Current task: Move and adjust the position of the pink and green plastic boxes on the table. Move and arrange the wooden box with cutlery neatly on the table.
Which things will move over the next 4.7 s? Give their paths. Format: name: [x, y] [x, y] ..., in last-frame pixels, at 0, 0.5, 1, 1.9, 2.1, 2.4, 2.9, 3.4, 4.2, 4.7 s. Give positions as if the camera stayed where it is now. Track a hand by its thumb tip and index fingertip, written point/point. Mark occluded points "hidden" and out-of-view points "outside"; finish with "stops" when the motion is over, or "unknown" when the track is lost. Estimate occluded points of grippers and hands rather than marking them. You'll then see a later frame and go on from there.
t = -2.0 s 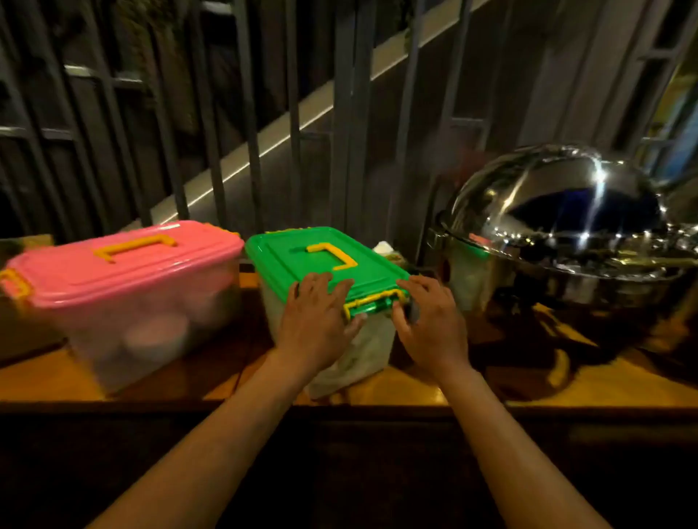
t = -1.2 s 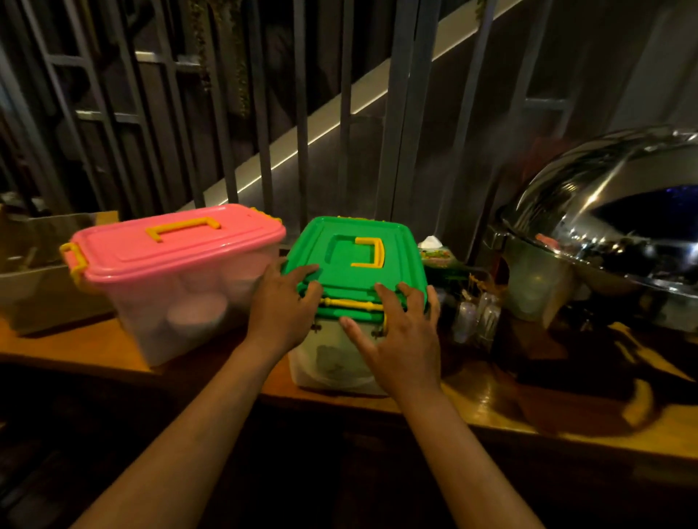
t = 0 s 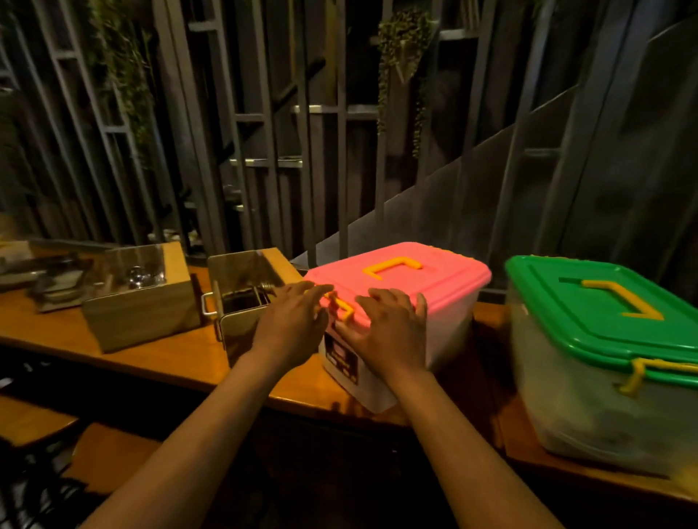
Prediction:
plastic box with pink lid: [398, 314] [424, 328] [450, 330] [421, 320] stops
wooden box of dark chopsticks: [249, 297] [249, 297] [249, 297] [253, 303] [257, 299] [256, 306] [273, 315] [288, 310] [299, 312] [286, 310]
left hand: [327, 305]/[329, 281] [387, 298]/[382, 285] [413, 300]/[402, 287] [212, 318]/[216, 307] [193, 314]/[201, 303] [204, 311]/[209, 288] [248, 315]/[243, 282] [276, 316]/[256, 282] [260, 296]/[250, 280] [224, 314]/[222, 298]
right hand: [336, 314]/[354, 297] [451, 350]/[469, 321] [483, 354]/[503, 321] [234, 322]/[246, 305] [204, 314]/[233, 290] [226, 314]/[253, 289] [293, 330]/[315, 304] [323, 333]/[335, 294] [348, 336]/[357, 299] [309, 330]/[325, 295]

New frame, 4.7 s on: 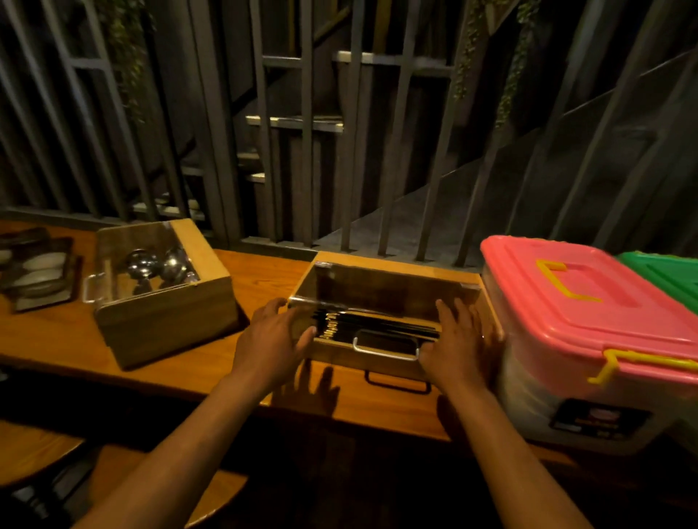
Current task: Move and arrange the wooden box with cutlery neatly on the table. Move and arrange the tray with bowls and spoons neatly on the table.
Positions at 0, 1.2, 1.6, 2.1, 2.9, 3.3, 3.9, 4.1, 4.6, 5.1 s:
wooden box of dark chopsticks: [393, 320] [273, 296] stops
wooden box of metal ladles: [161, 289] [175, 288] [196, 296] [238, 296] [249, 293] [273, 298] stops
dark tray with small white bowls: [39, 273] [39, 273] [39, 273] [39, 273] [39, 273] [39, 273] [33, 269] [55, 267] [112, 276] [121, 274]
left hand: [310, 324]/[299, 300] [98, 292]/[90, 252] [134, 294]/[136, 253] [176, 293]/[179, 253] [120, 306]/[129, 279] outside outside outside [35, 278]/[44, 253] [38, 279]/[48, 258]
right hand: [418, 343]/[430, 298] [131, 302]/[153, 270] [190, 303]/[210, 273] [242, 301]/[260, 272] [191, 303]/[211, 271] [33, 304]/[49, 277] outside/[5, 267] outside/[8, 263] [84, 285]/[94, 267] [101, 293]/[114, 263]

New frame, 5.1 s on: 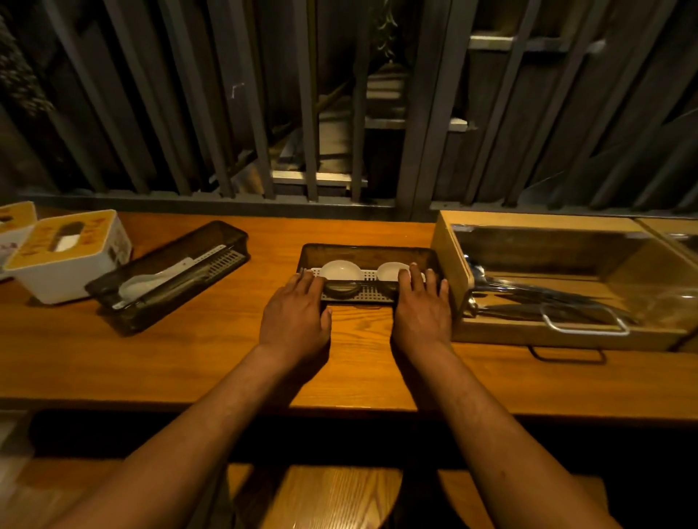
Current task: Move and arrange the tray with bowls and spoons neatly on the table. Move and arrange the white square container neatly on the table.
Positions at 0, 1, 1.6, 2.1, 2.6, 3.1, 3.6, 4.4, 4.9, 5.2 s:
dark tray with small white bowls: [369, 276] [390, 277] stops
dark tray with white spoons: [170, 276] [181, 267] [213, 280] [227, 269] [229, 271] [234, 270] [242, 271] stops
white tissue box with yellow top: [70, 256] [70, 256] [70, 256] [70, 256] [70, 256] [70, 256] [78, 253] [108, 270] [98, 266] [95, 266]
left hand: [331, 305]/[321, 273] [157, 292]/[164, 263] [163, 293]/[175, 266] [184, 283]/[190, 252] [187, 283]/[193, 256] [184, 281]/[192, 252] [11, 251]/[6, 228] [7, 275]/[23, 242] outside outside
right hand: [397, 308]/[403, 268] [221, 306]/[228, 276] [204, 290]/[225, 269] [223, 274]/[238, 254] [232, 277]/[245, 254] [236, 296]/[243, 255] [94, 264]/[106, 227] [61, 291]/[79, 253] [64, 299]/[72, 241] outside

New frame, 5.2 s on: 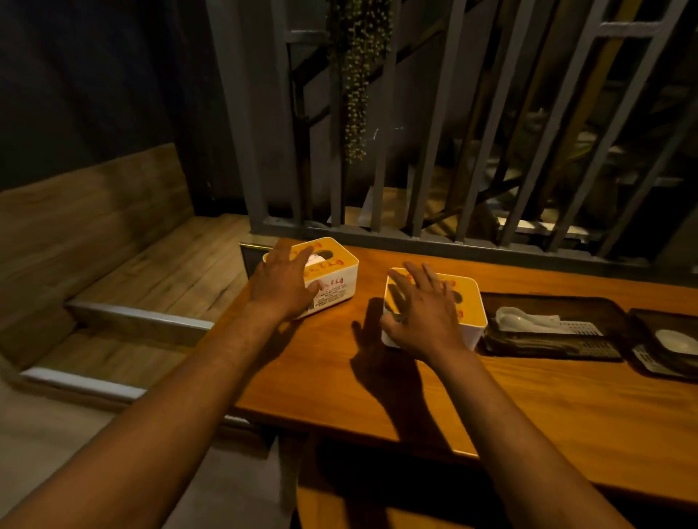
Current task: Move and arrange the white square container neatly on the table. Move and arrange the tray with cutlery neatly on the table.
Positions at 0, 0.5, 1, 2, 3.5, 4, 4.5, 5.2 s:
dark tray with white spoons: [551, 328] [551, 328] [551, 328] [551, 328] [551, 328] [551, 328] [550, 327] [501, 264]
white tissue box with yellow top: [436, 311] [437, 312] [437, 312] [437, 312] [416, 236] stops
white tissue box with yellow top: [316, 275] [315, 296] [339, 275] [352, 229] [346, 231] stops
left hand: [322, 282]/[309, 244] [290, 313]/[304, 271] [308, 284]/[315, 256] [343, 247]/[344, 206] [404, 260]/[408, 221] [444, 269]/[445, 251] [561, 342]/[549, 314] [483, 268]/[486, 246]
right hand: [381, 312]/[391, 265] [315, 308]/[328, 270] [336, 299]/[338, 271] [348, 253]/[359, 211] [419, 264]/[428, 227] [456, 281]/[458, 253] [600, 344]/[589, 317] [522, 278]/[524, 251]

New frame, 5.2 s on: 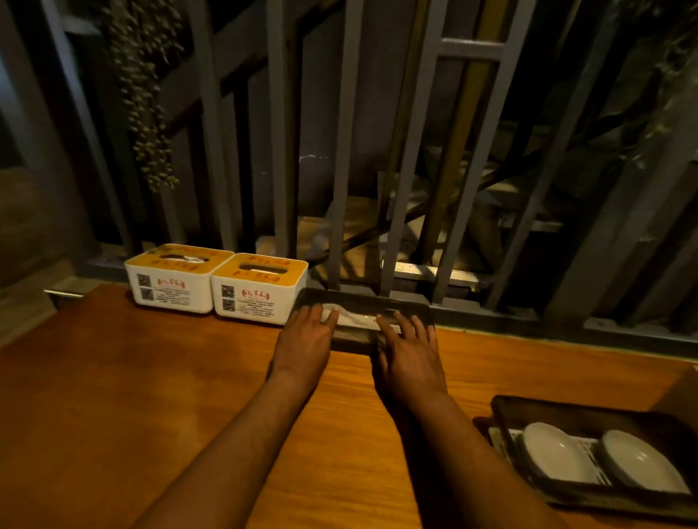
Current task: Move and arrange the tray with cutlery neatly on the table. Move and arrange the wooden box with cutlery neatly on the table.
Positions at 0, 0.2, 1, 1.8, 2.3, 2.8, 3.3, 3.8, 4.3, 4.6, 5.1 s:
wooden box of metal ladles: outside outside outside outside outside outside outside outside outside [685, 367] [683, 358]
dark tray with small white bowls: [598, 458] [598, 458] [598, 458] [535, 392] [484, 326] [509, 330] stops
dark tray with white spoons: [365, 323] [363, 310] [356, 306] stops
left hand: [329, 333]/[336, 302] [329, 317]/[335, 289] [468, 440]/[466, 419] [532, 418]/[530, 383] [470, 330]/[478, 306] [584, 378]/[573, 364] outside outside outside outside/[694, 344] outside/[683, 332]
right hand: [376, 347]/[381, 310] [370, 330]/[378, 296] [492, 438]/[484, 408] [576, 442]/[579, 383] [501, 348]/[513, 309] [622, 375]/[612, 371] outside outside outside outside outside

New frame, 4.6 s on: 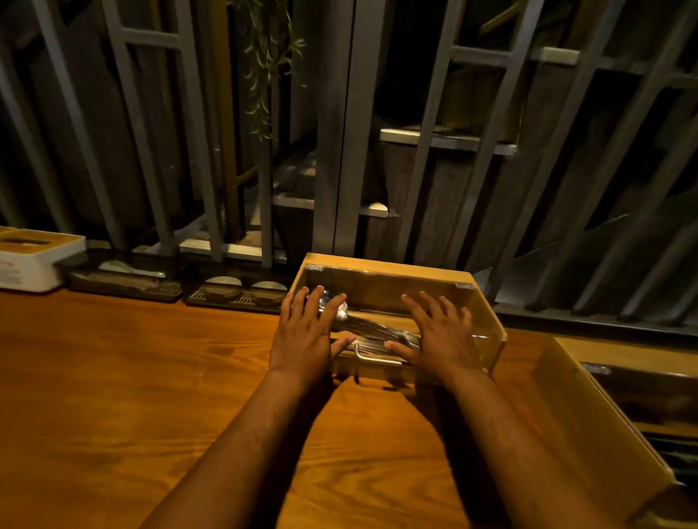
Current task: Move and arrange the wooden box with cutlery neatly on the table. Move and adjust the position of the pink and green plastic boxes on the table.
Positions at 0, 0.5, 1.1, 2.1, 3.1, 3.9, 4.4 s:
wooden box of dark chopsticks: [627, 425] [627, 425] [627, 425] [636, 404] [568, 335] [575, 338] [575, 338]
left hand: [353, 332]/[339, 293] [354, 322]/[340, 285] [491, 418]/[475, 386] [696, 449]/[647, 387] [573, 336]/[540, 304] outside outside
right hand: [385, 340]/[405, 291] [387, 329]/[409, 283] [523, 427]/[513, 396] outside [593, 352]/[597, 305] outside outside

